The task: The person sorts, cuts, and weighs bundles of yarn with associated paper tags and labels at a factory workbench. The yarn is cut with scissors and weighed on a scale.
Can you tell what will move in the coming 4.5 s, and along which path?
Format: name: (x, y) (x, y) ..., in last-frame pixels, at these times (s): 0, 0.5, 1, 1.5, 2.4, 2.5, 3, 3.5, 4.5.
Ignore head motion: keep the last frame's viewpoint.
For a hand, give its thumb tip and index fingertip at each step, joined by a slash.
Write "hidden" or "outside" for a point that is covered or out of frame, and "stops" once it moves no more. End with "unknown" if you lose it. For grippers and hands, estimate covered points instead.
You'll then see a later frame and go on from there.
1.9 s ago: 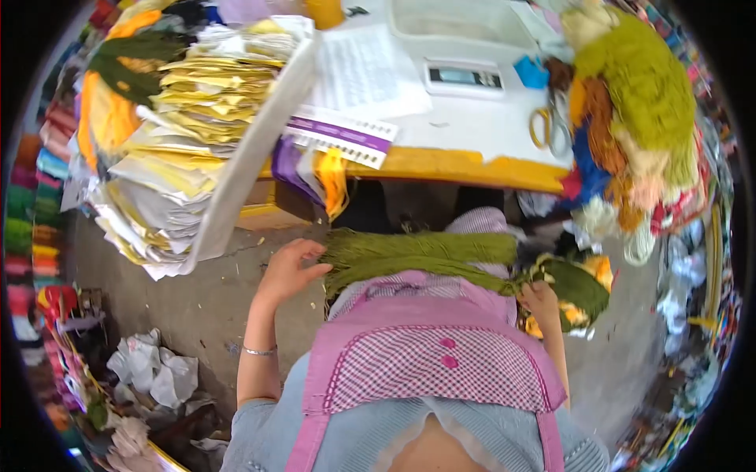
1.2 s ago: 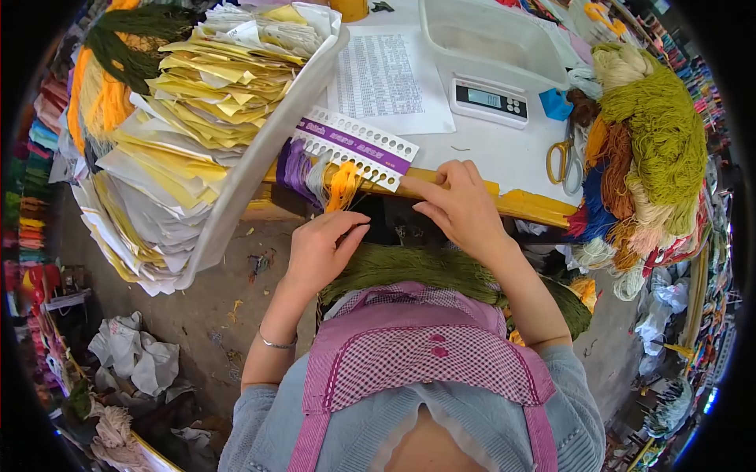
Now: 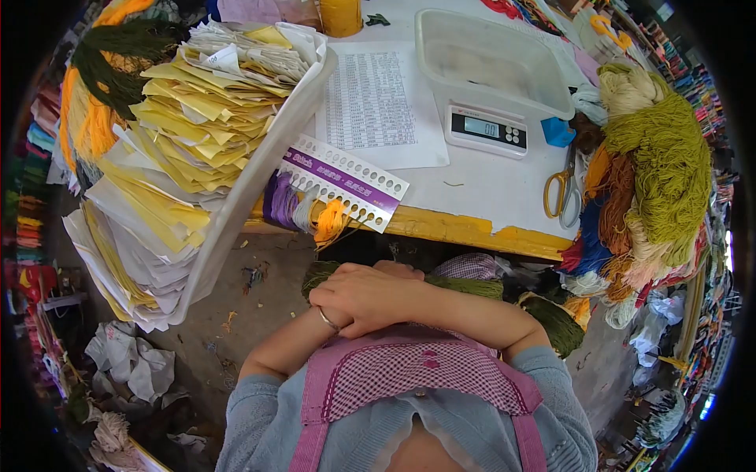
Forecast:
left hand: (407, 305)/(414, 292) (401, 292)/(404, 281) (386, 289)/(388, 277) (392, 292)/(396, 280) unknown
right hand: (345, 336)/(323, 306) (401, 193)/(399, 186) (388, 149)/(383, 125) (375, 150)/(371, 127) (373, 148)/(369, 123) (373, 148)/(369, 123) (373, 148)/(369, 123) (380, 147)/(382, 122) (243, 121)/(246, 91)

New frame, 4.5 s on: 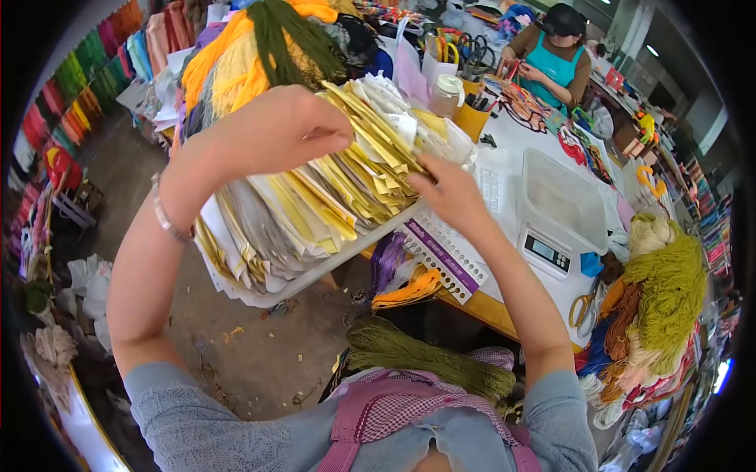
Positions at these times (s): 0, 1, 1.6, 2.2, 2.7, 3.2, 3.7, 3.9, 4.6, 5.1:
stack of yellow label sheets: (372, 147) (381, 136) (364, 127) (382, 137) (387, 143) (382, 142) (387, 141) (388, 142) (396, 146) (391, 139)
left hand: (338, 149)/(334, 141) (348, 170)/(347, 160) (414, 181)/(410, 157) (360, 185)/(348, 184) (351, 133)/(362, 123) (339, 149)/(349, 144) (354, 135)/(370, 135) (346, 144)/(355, 145) (383, 151)/(378, 149) (365, 116)/(381, 101)
right hand: (413, 181)/(420, 160) (436, 135)/(427, 116) (400, 111)/(389, 101) (395, 152)/(398, 141) (416, 146)/(426, 142) (419, 145)/(432, 141) (418, 144)/(432, 139) (417, 149)/(426, 140) (415, 160)/(411, 119) (413, 132)/(424, 126)

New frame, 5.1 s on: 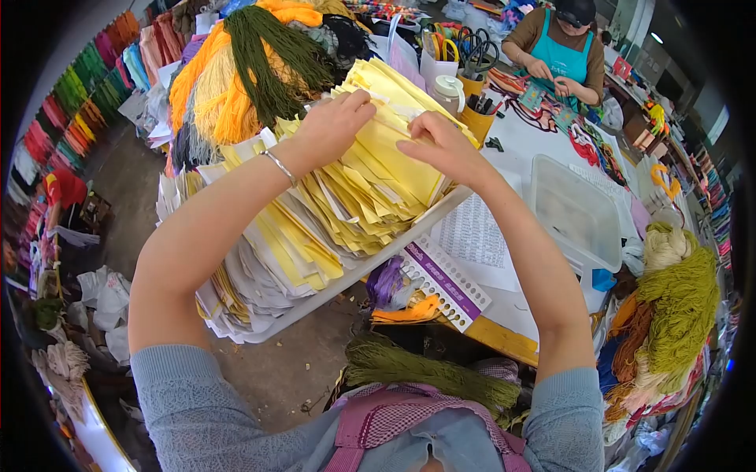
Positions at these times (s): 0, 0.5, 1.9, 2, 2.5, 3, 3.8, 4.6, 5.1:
white sheet of number labels: hidden hidden hidden hidden hidden (389, 154) (391, 156) (387, 202) (407, 274)
stack of yellow label sheets: (384, 153) (378, 159) (382, 164) (381, 163) (379, 162) (372, 174) (376, 183) (362, 134) (369, 166)
left hand: (352, 131)/(368, 113) (343, 153)/(345, 152) (382, 134)/(386, 126) (381, 134)/(385, 126) (376, 139)/(386, 127) (356, 138)/(363, 134) (376, 151)/(377, 151) (362, 193)/(361, 193) (400, 294)/(402, 275)
right hand: (404, 148)/(417, 140) (423, 168)/(415, 146) (409, 168)/(418, 163) (412, 166)/(417, 161) (412, 162)/(416, 160) (417, 162)/(426, 165) (409, 169)/(430, 164) (402, 186)/(388, 168) (445, 323)/(469, 258)

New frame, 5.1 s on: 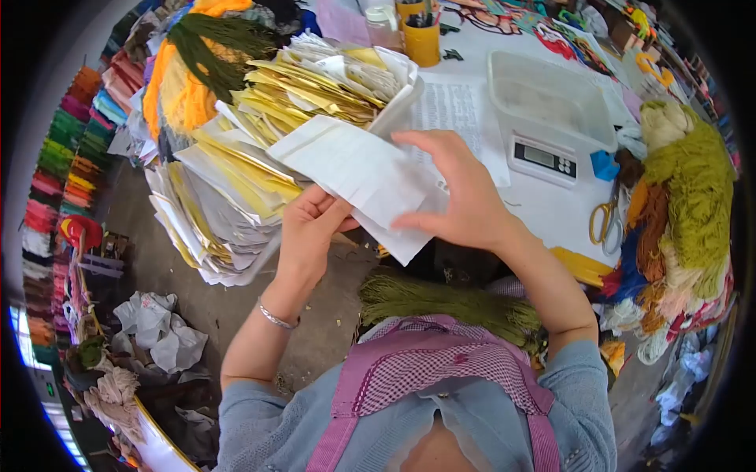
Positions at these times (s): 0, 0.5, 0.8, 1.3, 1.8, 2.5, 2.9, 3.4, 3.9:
white sheet of number labels: (354, 179) (485, 223) (506, 213) (516, 234) (506, 334) (538, 279) (533, 305) (534, 314) (534, 296)
left hand: (351, 199)/(353, 183) (446, 226)/(451, 209) (472, 286)/(470, 284) (501, 250)/(504, 219) (478, 341)/(492, 328) (502, 247)/(519, 245) (528, 288)/(534, 276) (535, 295)/(539, 284) (526, 285)/(527, 276)
right hand: (400, 216)/(402, 143) (536, 219)/(530, 209) (553, 223)/(552, 202) (545, 277)/(555, 258) (517, 349)/(522, 288) (565, 267)/(563, 276) (535, 284)/(554, 262) (550, 273)/(546, 269) (593, 282)/(597, 271)

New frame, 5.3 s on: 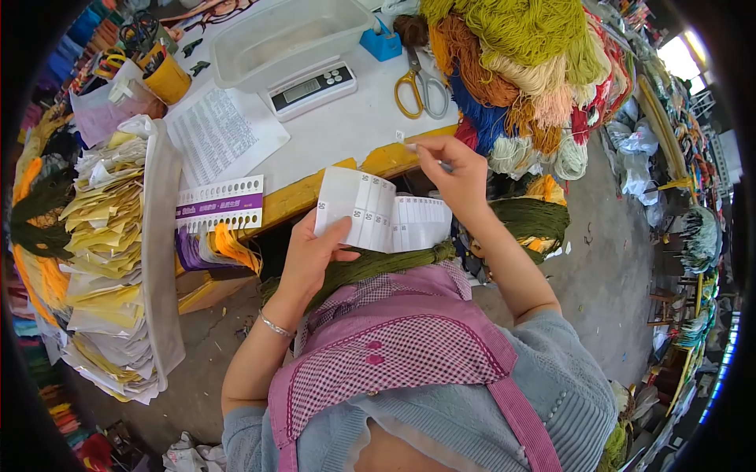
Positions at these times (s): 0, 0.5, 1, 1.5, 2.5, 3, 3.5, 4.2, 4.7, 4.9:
white sheet of number labels: (376, 215) (367, 215) (347, 226) (350, 234) (333, 220) (233, 198) (192, 250) (82, 157) (113, 144) (121, 133)
small white number sticker: (404, 140) (423, 148) stops
small white number sticker: hidden hidden hidden hidden (440, 149) (425, 154) (425, 154) hidden hidden hidden
stack of yellow label sheets: (109, 201) (109, 201) (109, 201) (109, 201) (109, 201) (109, 201) (109, 201) (119, 207) (119, 199) (125, 204)
left hand: (348, 222)/(351, 209) (345, 220)/(349, 207) (354, 222)/(356, 200) (319, 206)/(349, 208) (258, 204)/(277, 204) (176, 182)/(205, 174) (148, 270)/(150, 252) (89, 217)/(91, 212) (85, 219)/(89, 209) (90, 206)/(98, 206)
right hand: (421, 154)/(420, 145) (420, 179)/(416, 167) (345, 215)/(338, 196) (349, 227)/(338, 210) (441, 138)/(445, 134) (347, 234)/(323, 208) (217, 228)/(198, 141) (74, 150)/(69, 177) (97, 126)/(96, 145) (104, 118)/(104, 136)

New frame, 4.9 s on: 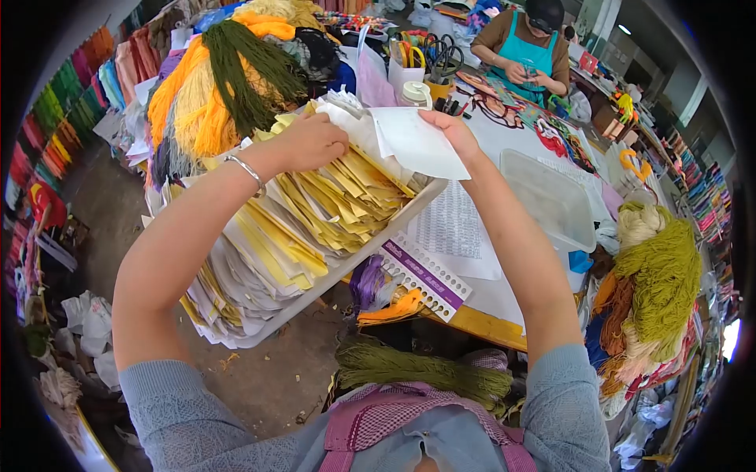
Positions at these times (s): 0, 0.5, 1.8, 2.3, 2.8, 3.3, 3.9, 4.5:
white sheet of number labels: (418, 142) (426, 135) (428, 127) (431, 125) (398, 147) (409, 161) (425, 152) (403, 152)
stack of yellow label sheets: (348, 179) (344, 174) (349, 169) (355, 167) (358, 165) (344, 171) (355, 165) (344, 170)
left hand: (339, 150)/(339, 156) (341, 140)/(360, 134) (337, 156)/(356, 123) (368, 124)/(352, 111) (372, 126)/(359, 108) (315, 149)/(336, 133) (355, 122)/(352, 100) (314, 152)/(334, 135)
right hand: (420, 113)/(400, 121) (437, 92)/(424, 88) (446, 136)/(449, 121) (458, 145)/(462, 126) (433, 161)/(430, 155) (447, 157)/(441, 151) (471, 153)/(470, 146) (442, 155)/(439, 150)

